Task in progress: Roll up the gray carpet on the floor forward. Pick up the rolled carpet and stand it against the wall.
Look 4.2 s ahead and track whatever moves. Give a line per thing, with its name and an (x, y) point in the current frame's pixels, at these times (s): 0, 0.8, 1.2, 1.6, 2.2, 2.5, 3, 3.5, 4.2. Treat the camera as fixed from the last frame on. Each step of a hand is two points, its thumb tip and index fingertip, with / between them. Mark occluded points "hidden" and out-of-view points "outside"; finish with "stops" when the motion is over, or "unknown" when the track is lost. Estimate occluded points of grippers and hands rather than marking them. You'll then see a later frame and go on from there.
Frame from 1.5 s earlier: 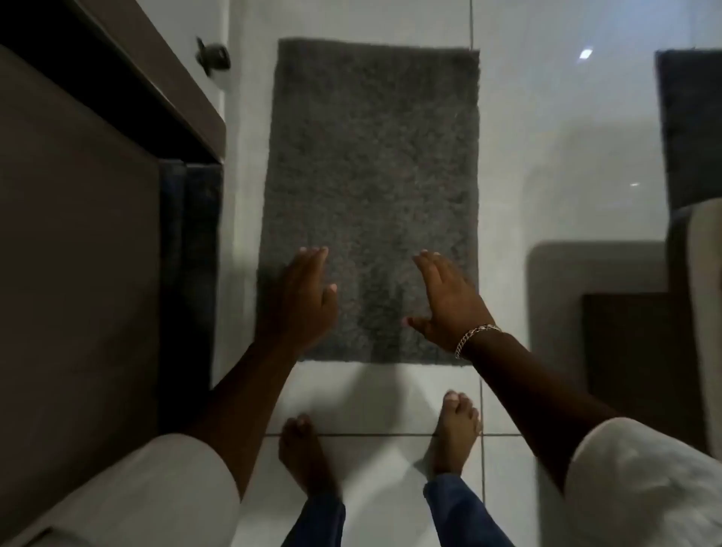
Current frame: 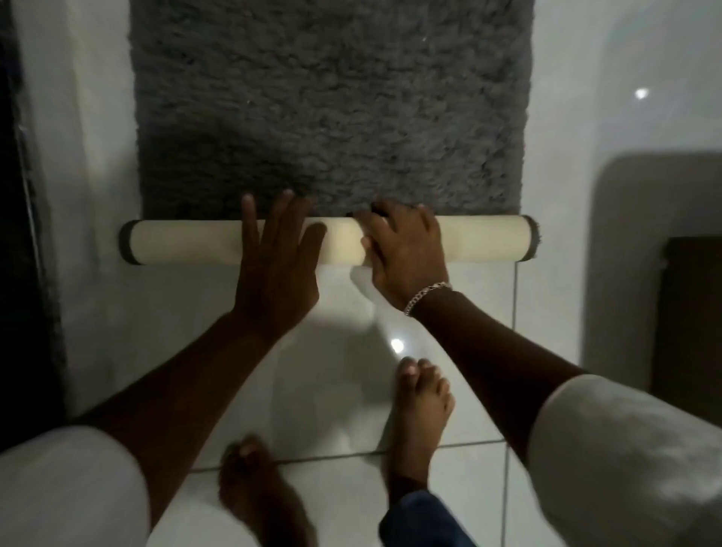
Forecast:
gray shaggy carpet with cream backing: (331, 147) (335, 13) outside outside outside outside outside outside hidden
left hand: (311, 258)/(315, 229) (335, 188)/(314, 121) (319, 158)/(307, 78) (310, 67)/outside outside outside outside outside unknown
right hand: (371, 239)/(366, 212) (381, 161)/(382, 106) (374, 106)/(371, 49) (370, 78)/(354, 13) outside outside outside outside unknown

